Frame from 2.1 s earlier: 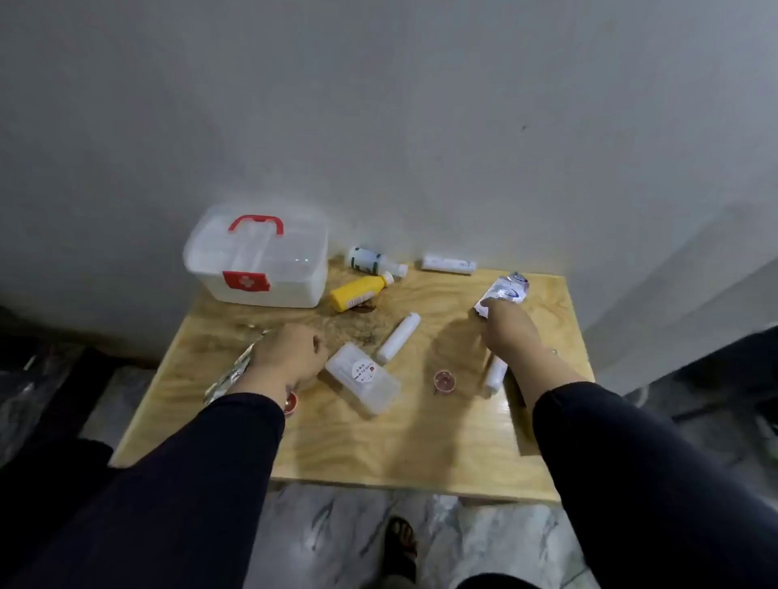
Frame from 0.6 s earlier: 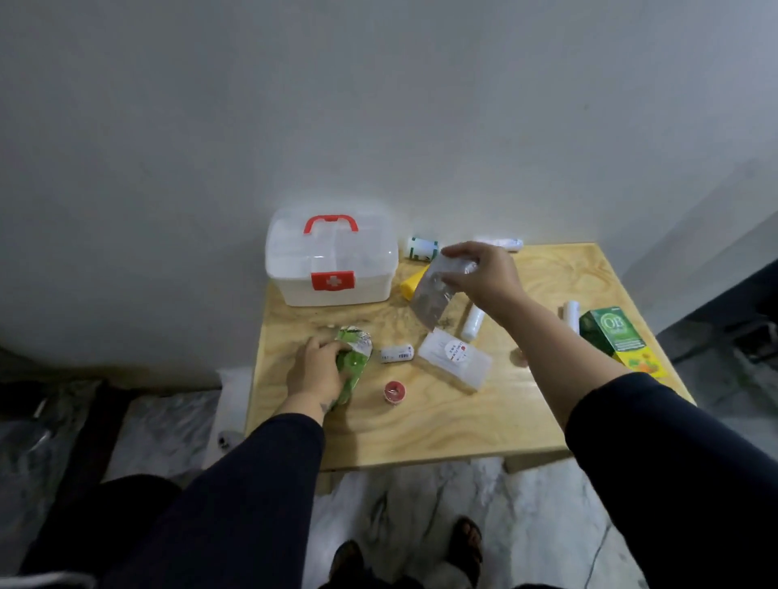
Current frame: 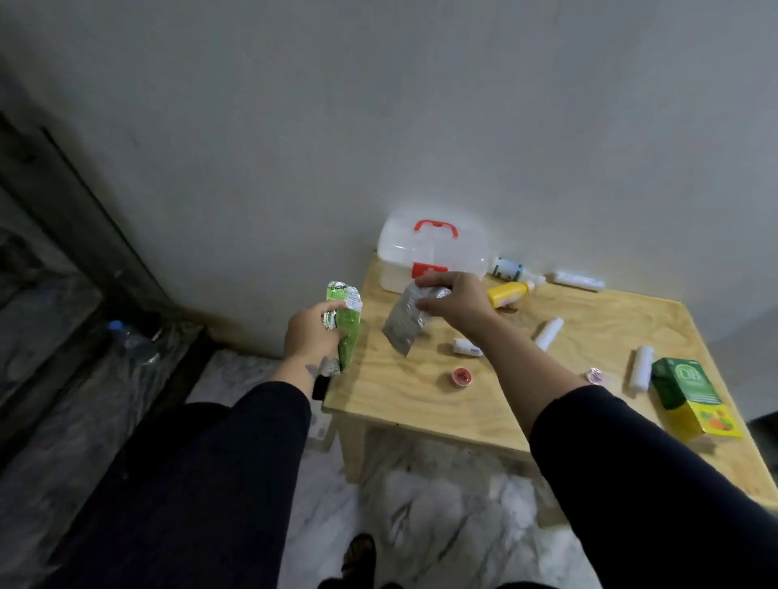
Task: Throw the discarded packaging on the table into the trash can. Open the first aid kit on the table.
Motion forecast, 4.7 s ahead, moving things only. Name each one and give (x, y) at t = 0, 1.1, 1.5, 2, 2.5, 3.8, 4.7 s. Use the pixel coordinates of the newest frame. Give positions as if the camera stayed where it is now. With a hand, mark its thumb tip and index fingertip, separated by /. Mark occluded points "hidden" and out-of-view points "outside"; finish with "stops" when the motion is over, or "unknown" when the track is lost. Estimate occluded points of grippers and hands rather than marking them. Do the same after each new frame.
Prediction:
green foil wrapper: (344, 323) (102, 470) (145, 478) hidden hidden hidden hidden
silver foil packaging: (410, 317) (201, 468) (211, 495) (211, 495) (211, 495) hidden hidden
left hand: (344, 330)/(344, 303) (115, 471)/(114, 456) (145, 492)/(136, 476) (115, 434)/(128, 409) (223, 312)/(241, 294) (393, 262)/(407, 226) (407, 232)/(414, 195)
right hand: (419, 307)/(417, 284) (158, 449)/(157, 439) (172, 473)/(178, 457) (159, 422)/(161, 404) (280, 324)/(289, 300) (422, 277)/(424, 241) (464, 266)/(488, 218)

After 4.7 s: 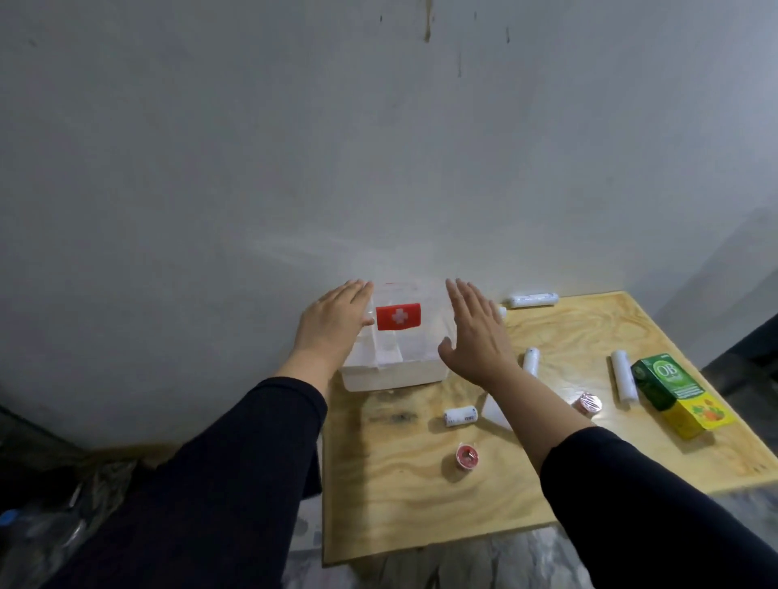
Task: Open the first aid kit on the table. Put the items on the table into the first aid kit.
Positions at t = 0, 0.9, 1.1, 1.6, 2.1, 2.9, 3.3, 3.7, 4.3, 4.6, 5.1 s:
green and yellow medicine carton: (681, 395) (681, 395) (681, 395) (681, 395) (681, 395) (705, 391) (698, 329) (555, 306) (419, 334) (404, 337) (413, 347)
left hand: (371, 315)/(367, 272) (363, 252)/(359, 211) (361, 251)/(360, 210) (426, 272)/(430, 244) (581, 383)/(560, 366) (645, 404)/(616, 387) (629, 355)/(606, 337) (500, 340)/(478, 317) (403, 358)/(367, 323) (402, 359)/(366, 327) (403, 360)/(365, 330)
right hand: (443, 335)/(453, 278) (430, 340)/(449, 313) (432, 344)/(448, 312) (464, 352)/(477, 323) (649, 424)/(672, 393) (715, 423)/(720, 403) (716, 351)/(711, 328) (570, 314)/(561, 290) (428, 337)/(419, 314) (414, 340)/(400, 327) (435, 331)/(421, 315)

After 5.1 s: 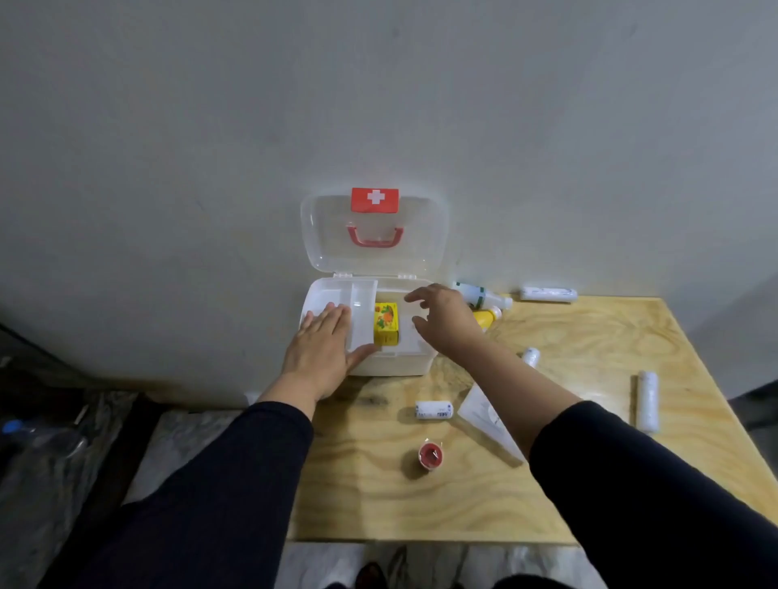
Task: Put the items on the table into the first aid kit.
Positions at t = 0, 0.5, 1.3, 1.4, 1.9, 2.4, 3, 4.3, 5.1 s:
clear plastic case: (490, 420) (497, 420) (484, 323) (458, 313) (393, 309) (389, 314) stops
yellow bottle with white cap: (485, 319) (485, 319) (485, 319) (485, 319) (485, 319) (485, 319) (461, 333) (411, 291) (413, 310)
right hand: (419, 315)/(408, 296) (500, 445)/(506, 416) (496, 351)/(496, 318) (474, 335)/(470, 302) (407, 320)/(400, 292) (385, 322)/(383, 297) (471, 310)/(498, 307) (411, 307)/(407, 261) (435, 290)/(441, 265)

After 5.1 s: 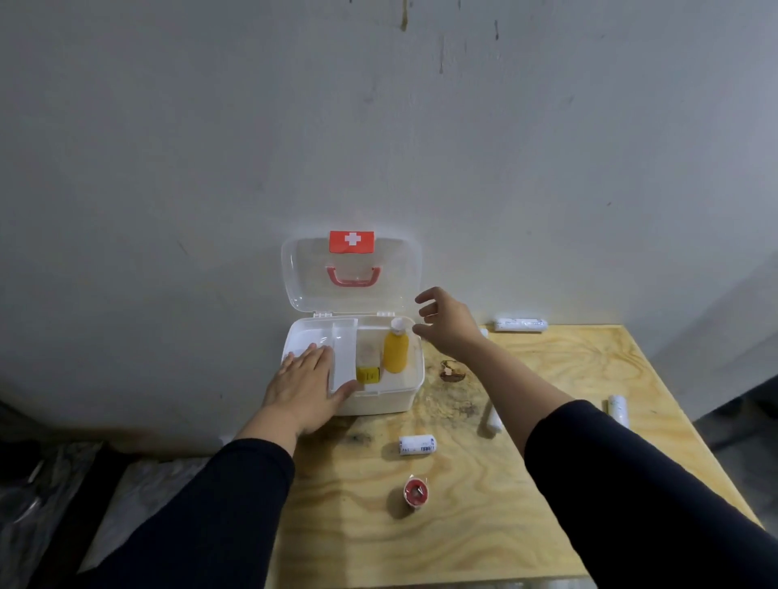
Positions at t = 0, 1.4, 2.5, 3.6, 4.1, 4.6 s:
white bottle with green label: hidden (473, 319) (404, 363) stops
long white bandage roll: (617, 410) (617, 410) (617, 410) hidden (623, 427) (555, 353)
left hand: (356, 378)/(329, 342) (486, 343)/(469, 329) (383, 385)/(356, 350) (507, 366)/(506, 350) (533, 385)/(530, 369) (511, 361)/(506, 344)
right hand: (414, 325)/(418, 301) (490, 312)/(485, 300) (402, 344)/(399, 330) (558, 370)/(557, 358) (622, 407)/(615, 394) (562, 362)/(548, 343)

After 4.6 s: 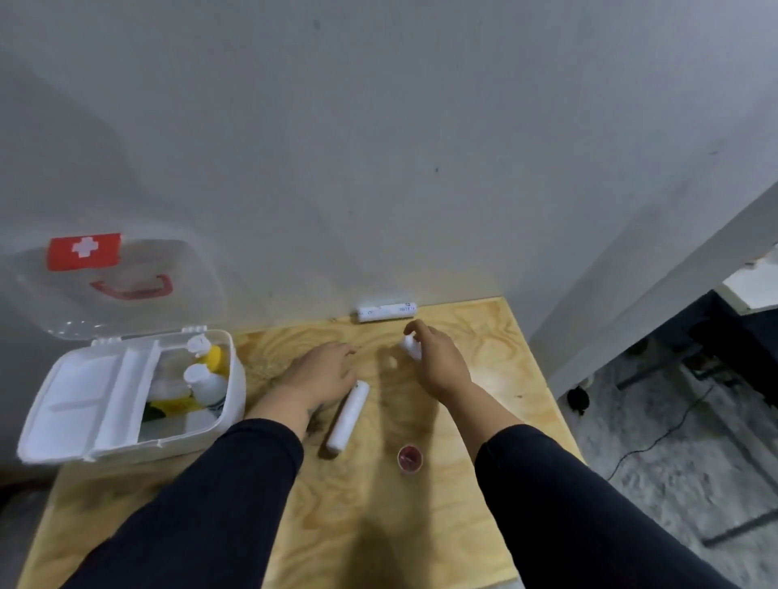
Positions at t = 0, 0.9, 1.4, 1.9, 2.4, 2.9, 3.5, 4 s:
long white bandage roll: (412, 347) (382, 334) (352, 321) (142, 386) (133, 406) (155, 419) stops
long white bandage roll: (387, 312) (371, 321) (350, 282) (162, 326) (140, 376) (151, 396) stops
left hand: (355, 366)/(358, 342) (342, 347)/(340, 328) (315, 337)/(317, 310) (129, 419)/(134, 365) (101, 445)/(96, 393) (99, 438)/(102, 386) (229, 408)/(249, 368) (297, 423)/(300, 391)
right hand: (422, 355)/(408, 334) (379, 340)/(379, 325) (332, 308)/(343, 264) (117, 370)/(159, 306) (114, 425)/(136, 361) (122, 411)/(147, 357) (298, 409)/(323, 377) (337, 406)/(349, 380)

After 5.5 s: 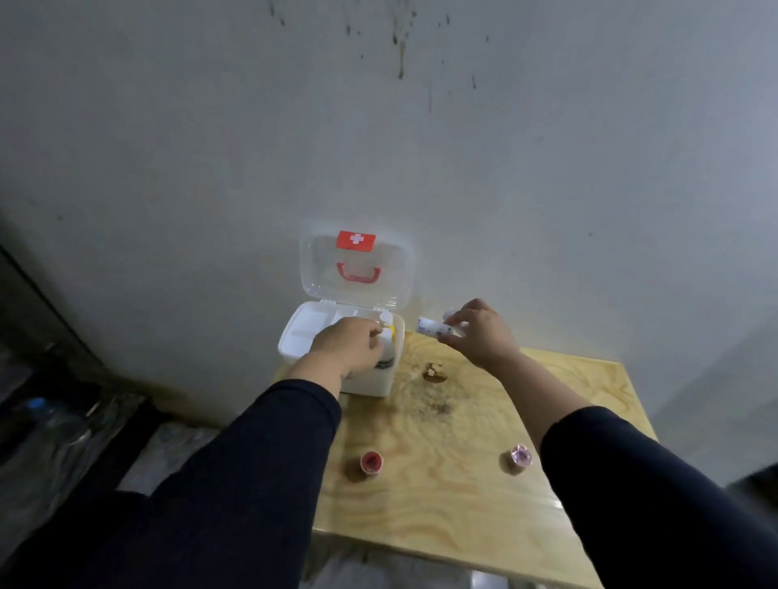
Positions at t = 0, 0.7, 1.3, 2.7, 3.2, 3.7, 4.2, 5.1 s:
long white bandage roll: (452, 324) (383, 334) (331, 341) (331, 339) (331, 339) (331, 339) hidden hidden
short white bandage roll: (433, 328) (302, 337) (299, 347) (299, 347) (299, 347) (299, 347) hidden hidden
small red tape roll: (371, 463) (371, 463) (371, 463) hidden (370, 462) (346, 405) (322, 348) (312, 315)
small red tape roll: (519, 457) (519, 457) (519, 457) hidden (379, 452) (355, 454) (319, 335) (316, 314)
left hand: (379, 337)/(381, 341) (301, 359)/(296, 312) (299, 345)/(296, 311) (438, 484)/(432, 460) (358, 484)/(353, 452) (314, 483)/(313, 451) (278, 385)/(279, 344) (312, 363)/(314, 321)
right hand: (440, 335)/(445, 323) (302, 341)/(317, 331) (334, 319)/(336, 307) (507, 476)/(496, 466) (371, 460)/(367, 438) (351, 451)/(339, 443) (311, 342)/(311, 317) (300, 325)/(317, 305)

